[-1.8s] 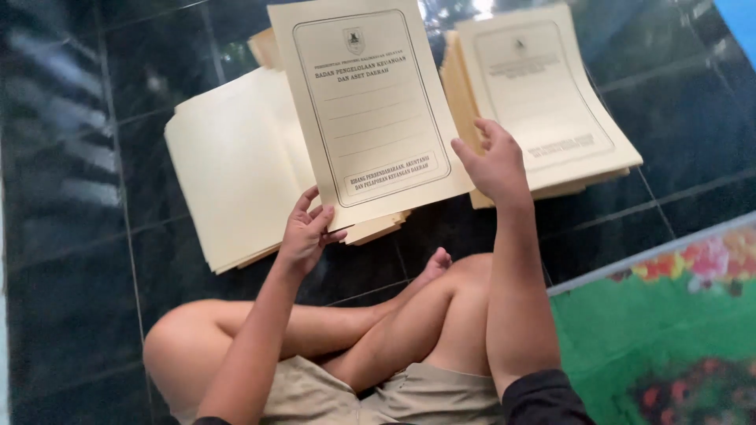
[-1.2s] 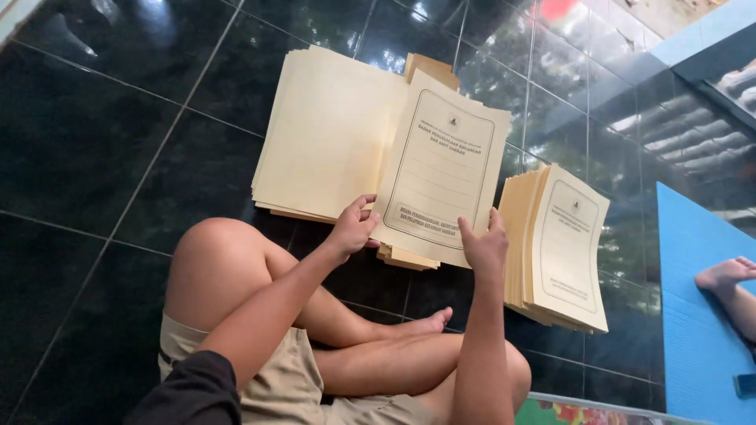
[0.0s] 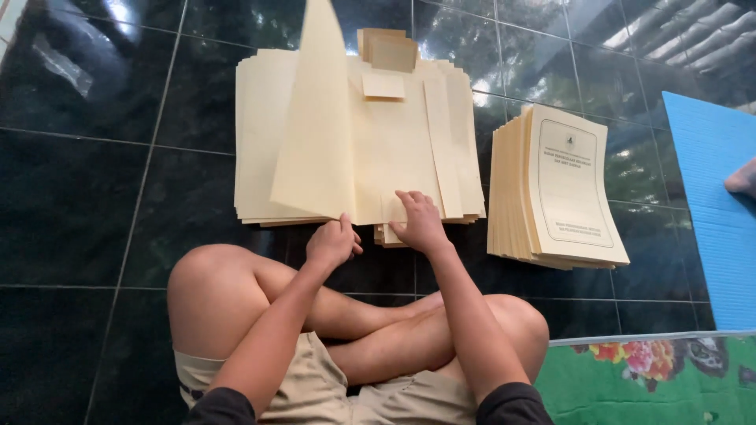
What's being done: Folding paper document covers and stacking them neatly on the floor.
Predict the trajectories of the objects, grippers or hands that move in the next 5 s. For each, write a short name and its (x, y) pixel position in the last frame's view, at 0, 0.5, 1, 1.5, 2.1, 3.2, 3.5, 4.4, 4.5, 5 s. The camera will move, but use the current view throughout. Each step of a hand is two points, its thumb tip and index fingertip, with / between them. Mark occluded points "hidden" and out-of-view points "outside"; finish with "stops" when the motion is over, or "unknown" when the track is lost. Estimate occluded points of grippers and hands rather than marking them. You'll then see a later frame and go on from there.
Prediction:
cream printed paper folder: (366, 142) (350, 143) (351, 149) (354, 153) (361, 153) (355, 160) (354, 159) (354, 170) (354, 172) (362, 167)
left hand: (344, 217)/(357, 246) (368, 209)/(367, 203) (382, 243)/(373, 216) (390, 245)/(377, 213) (391, 247)/(379, 211) (396, 242)/(387, 207) (402, 232)/(393, 204) (405, 236)/(394, 208) (408, 241)/(397, 214) (411, 244)/(397, 209)
right hand: (389, 224)/(396, 192) (381, 232)/(401, 229) (396, 252)/(398, 226) (395, 219)/(411, 204) (438, 200)/(461, 195) (442, 175)/(448, 168) (434, 154)/(444, 143) (400, 136)/(405, 122) (380, 142)/(389, 125) (363, 118)/(372, 100)

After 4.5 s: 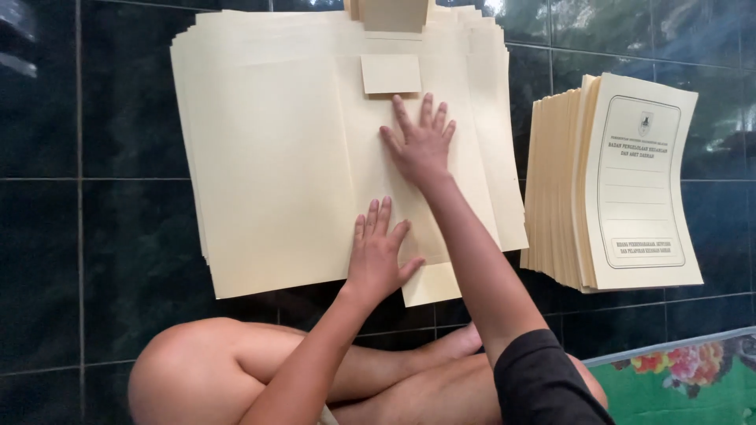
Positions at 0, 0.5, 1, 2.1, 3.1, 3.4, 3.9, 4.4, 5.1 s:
cream printed paper folder: (350, 171) (376, 168) (376, 172) (347, 138) (339, 97) (341, 99) (352, 93) (343, 91) (299, 95)
left hand: (421, 263)/(407, 227) (424, 266)/(407, 221) (424, 263)/(405, 219) (409, 266)/(398, 222) (370, 231)/(371, 215) (383, 240)/(374, 215) (362, 229)/(369, 216) (367, 230)/(371, 216) (620, 261)/(589, 271)
right hand: (383, 127)/(395, 99) (359, 91)/(371, 60) (357, 87)/(374, 60) (425, 226)/(455, 190) (414, 277)/(444, 211) (412, 276)/(441, 209) (423, 269)/(423, 215) (418, 267)/(422, 217) (727, 272)/(688, 260)

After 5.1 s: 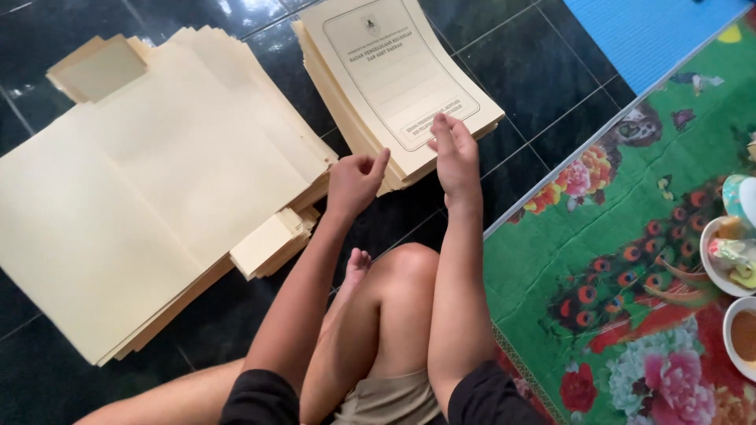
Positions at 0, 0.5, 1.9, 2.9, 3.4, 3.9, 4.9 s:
cream printed paper folder: (396, 68) (395, 76) (224, 185) (173, 201) (175, 197) (146, 207) (150, 209)
left hand: (387, 156)/(380, 179) (397, 163)/(389, 184) (205, 288)/(178, 278) (260, 326)/(246, 342) (219, 299)/(173, 288) (206, 289)/(155, 269) (235, 300)/(196, 262)
right hand: (435, 111)/(434, 117) (413, 115)/(408, 124) (266, 204)/(276, 167) (167, 337)/(158, 298) (217, 287)/(204, 256) (264, 237)/(284, 208) (264, 231)/(280, 203)

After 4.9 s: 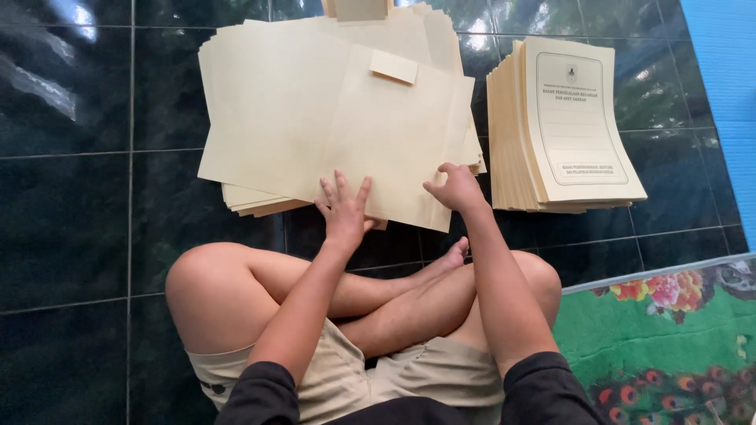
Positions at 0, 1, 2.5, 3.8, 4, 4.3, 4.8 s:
cream printed paper folder: (337, 128) (322, 124) (346, 144) (342, 150) (343, 154) stops
left hand: (373, 224)/(368, 179) (396, 220)/(407, 184) (377, 239)/(416, 219) (392, 226)/(391, 194) (379, 218)/(390, 192) (380, 212)/(387, 196) (381, 222)/(389, 197)
right hand: (425, 185)/(442, 172) (432, 172)/(432, 166) (460, 147)/(461, 139) (368, 141)/(403, 112) (370, 134)/(401, 95) (367, 124)/(394, 92) (364, 128)/(391, 91)

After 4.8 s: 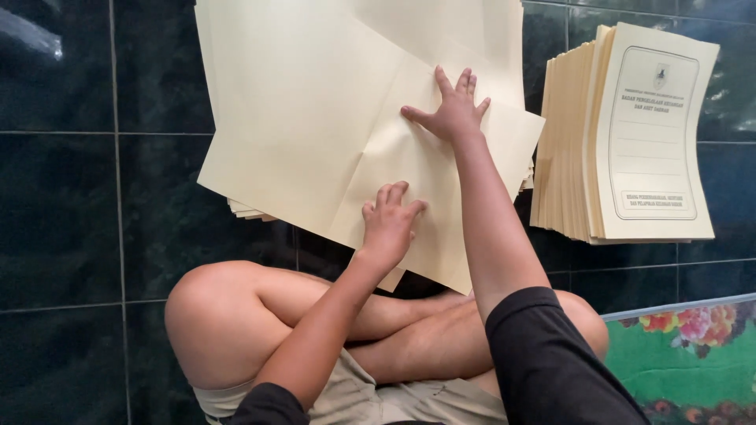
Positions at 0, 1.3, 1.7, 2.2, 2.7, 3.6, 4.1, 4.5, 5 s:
cream printed paper folder: (369, 144) (383, 114) (368, 99) (364, 79) (335, 91) stops
cream printed paper folder: (657, 132) (657, 132) (657, 132) (657, 132) (657, 132) (628, 146) (614, 138) (500, 111) (437, 127)
left hand: (407, 234)/(421, 207) (367, 232)/(371, 200) (388, 235)/(395, 198) (400, 231)/(405, 197) (433, 229)/(432, 212) (612, 209)/(582, 216) (570, 176)/(571, 172) (442, 191)/(445, 171) (385, 199)/(386, 186)
right hand: (400, 114)/(440, 67) (541, 168)/(557, 171) (516, 185)/(529, 172) (511, 168)/(513, 158) (561, 183)/(567, 176) outside/(708, 214) (718, 196)/(689, 196) (610, 173)/(631, 161) (493, 175)/(504, 168)

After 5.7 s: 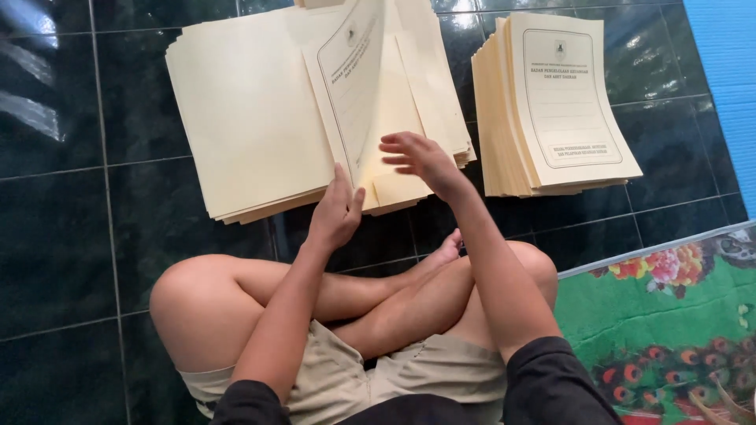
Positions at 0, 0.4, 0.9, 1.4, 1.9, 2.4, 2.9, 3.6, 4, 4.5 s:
cream printed paper folder: (372, 112) (328, 118) (319, 119) (319, 116) (320, 115) (319, 117) (318, 114) (324, 123) (337, 138) (311, 132)
left hand: (359, 189)/(337, 166) (315, 180)/(327, 192) (352, 184)/(355, 196) (344, 179)/(348, 186) (336, 174)/(342, 184) (357, 191)/(342, 213) (372, 194)/(358, 185) (404, 224)/(426, 206) (409, 255)/(438, 241) (419, 230)/(420, 184)
right hand: (401, 132)/(385, 139) (389, 199)/(383, 163) (386, 202)/(387, 207) (384, 206)/(386, 188) (390, 174)/(398, 169) (436, 170)/(441, 141) (446, 157)/(446, 137) (454, 125)/(438, 121) (493, 105)/(475, 98) (441, 163)/(450, 136)

